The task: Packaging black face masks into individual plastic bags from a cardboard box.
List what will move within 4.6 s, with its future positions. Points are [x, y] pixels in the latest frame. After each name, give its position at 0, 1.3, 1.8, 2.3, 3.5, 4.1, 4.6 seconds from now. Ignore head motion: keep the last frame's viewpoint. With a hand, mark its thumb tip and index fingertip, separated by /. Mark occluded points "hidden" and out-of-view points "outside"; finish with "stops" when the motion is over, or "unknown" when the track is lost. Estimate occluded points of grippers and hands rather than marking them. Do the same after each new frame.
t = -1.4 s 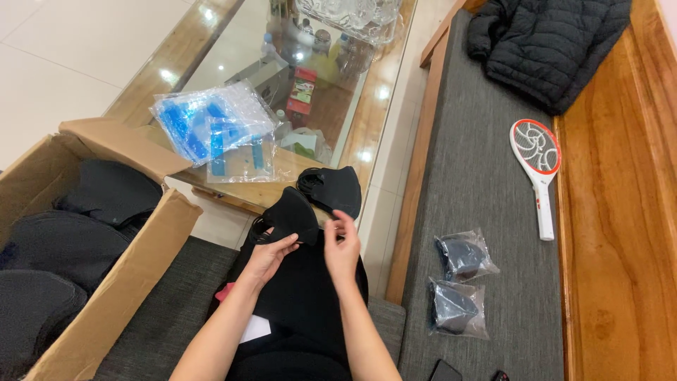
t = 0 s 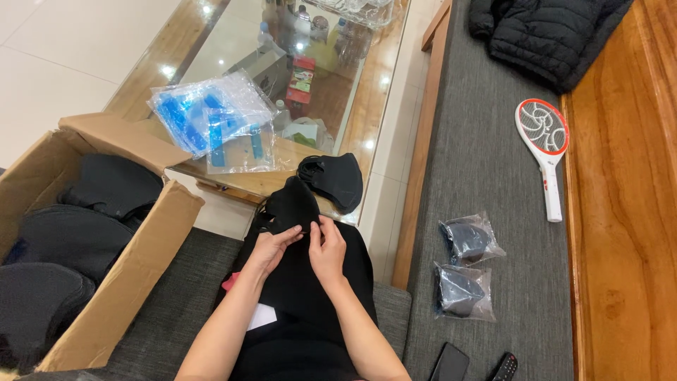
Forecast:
left hand: [300, 228]/[295, 220] [298, 225]/[293, 217] [299, 227]/[294, 216] [300, 228]/[295, 215] [298, 225]/[291, 216] [299, 224]/[291, 218] [293, 221]/[279, 220]
right hand: [315, 224]/[315, 218] [352, 195]/[361, 185] [348, 197]/[357, 182] [344, 200]/[353, 186] [304, 228]/[304, 223] [313, 220]/[308, 213] [349, 197]/[352, 192]

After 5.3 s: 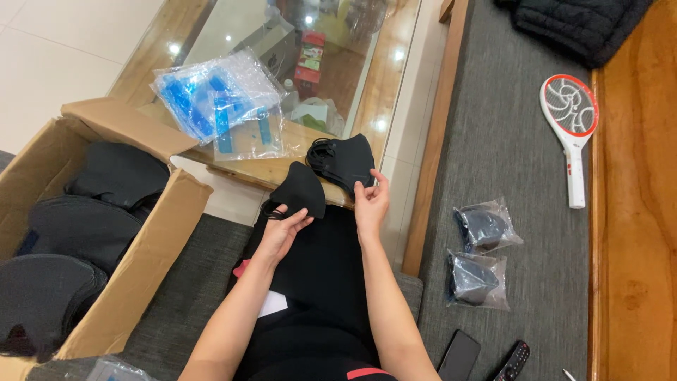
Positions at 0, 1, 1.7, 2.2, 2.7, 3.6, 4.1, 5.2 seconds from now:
right hand: [359, 184]/[371, 173] [325, 210]/[329, 195] [313, 216]/[314, 207] [320, 215]/[323, 204] [324, 209]/[323, 205] [363, 178]/[365, 176] [364, 178]/[369, 175] [315, 207]/[319, 187]

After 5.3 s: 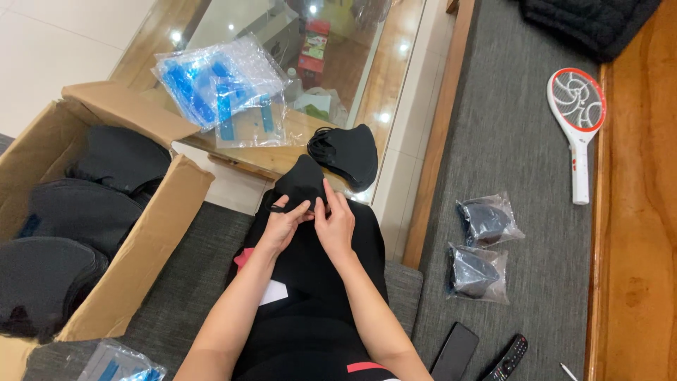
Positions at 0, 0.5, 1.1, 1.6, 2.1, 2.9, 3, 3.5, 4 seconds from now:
left hand: [310, 200]/[299, 195] [311, 201]/[301, 202] [314, 202]/[308, 202] [315, 204]/[308, 207] [313, 204]/[310, 202] [303, 199]/[300, 196] stops
right hand: [319, 199]/[325, 178] [320, 200]/[326, 179] [318, 198]/[324, 184] [319, 199]/[327, 183] [319, 198]/[322, 186] [339, 183]/[336, 176] [353, 172]/[357, 169] [364, 169]/[375, 161] [363, 170]/[370, 158]

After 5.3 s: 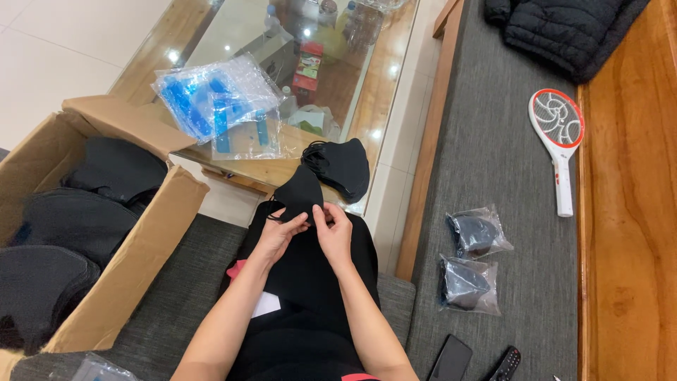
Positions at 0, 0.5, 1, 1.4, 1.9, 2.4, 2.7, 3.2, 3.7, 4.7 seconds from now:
small bunch of black face masks: [298, 194] [291, 199] [344, 160] hidden hidden hidden hidden hidden hidden hidden
thick stack of black face masks: [340, 166] [340, 166] [340, 166] [339, 165] [340, 175] [343, 180] [344, 183] [345, 188] [348, 187] [325, 207]
left hand: [308, 214]/[304, 210] [307, 215]/[303, 207] [307, 213]/[307, 204] [306, 213]/[307, 204] [319, 207]/[317, 196] [340, 196]/[346, 155] [339, 194]/[347, 156] [343, 197]/[351, 174] [342, 196]/[356, 170] [322, 201]/[311, 178]
right hand: [315, 206]/[315, 205] [308, 200]/[306, 197] [360, 173]/[365, 172] [353, 177]/[374, 166] [343, 186]/[358, 180] [345, 194]/[356, 176] [350, 199]/[362, 174] [353, 199]/[364, 169] [355, 199]/[363, 173] [331, 213]/[333, 201]

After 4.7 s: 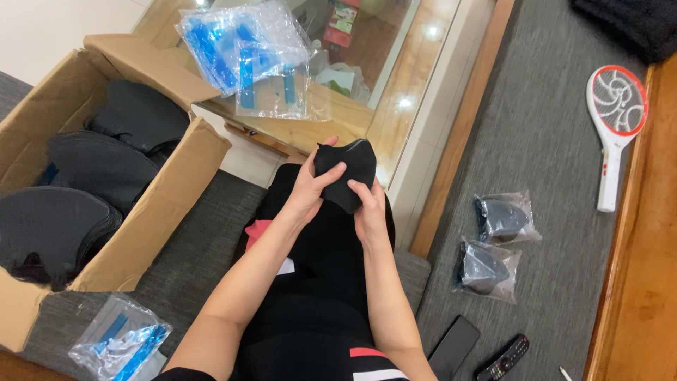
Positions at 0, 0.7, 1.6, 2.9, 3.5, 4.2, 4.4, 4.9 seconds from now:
thick stack of black face masks: [345, 173] [370, 171] [374, 152] [367, 145] [357, 151] [375, 159] [360, 167] [357, 156]
clear plastic bag with blue stripes: [272, 81] [272, 81] [315, 121] [298, 122] [309, 106] [363, 127] [340, 140] [352, 157]
left hand: [343, 166]/[332, 140] [335, 139]/[318, 111] [338, 151]/[335, 150] [321, 139]/[321, 138] [330, 136]/[328, 135] [345, 165]/[303, 128] [342, 162]/[336, 145] [351, 177]/[347, 163]
right hand: [351, 180]/[355, 167] [373, 177]/[381, 178] [373, 158]/[384, 151] [370, 148]/[383, 146] [354, 156]/[367, 148] [381, 156]/[389, 149] [369, 173]/[379, 154] [376, 170]/[388, 157]

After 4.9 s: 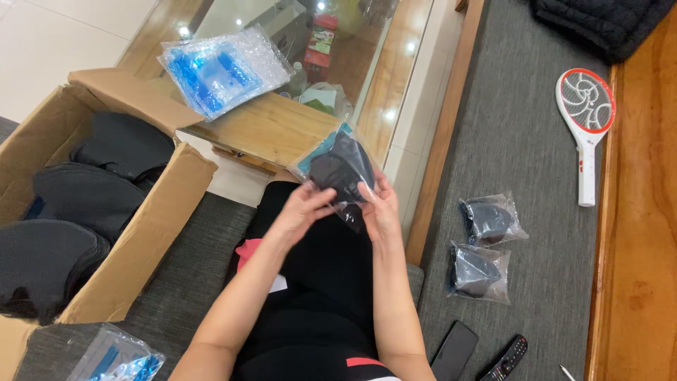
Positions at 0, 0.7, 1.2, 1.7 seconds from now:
thick stack of black face masks: [341, 171] [329, 180] [362, 163] [421, 183]
clear plastic bag with blue stripes: [335, 173] [331, 180] [365, 155] [426, 179]
left hand: [336, 192]/[331, 179] [324, 185]/[318, 163] [343, 173]/[344, 147] [385, 198]/[391, 181]
right hand: [359, 184]/[370, 170] [338, 197]/[370, 169] [361, 176]/[388, 150] [416, 193]/[442, 188]

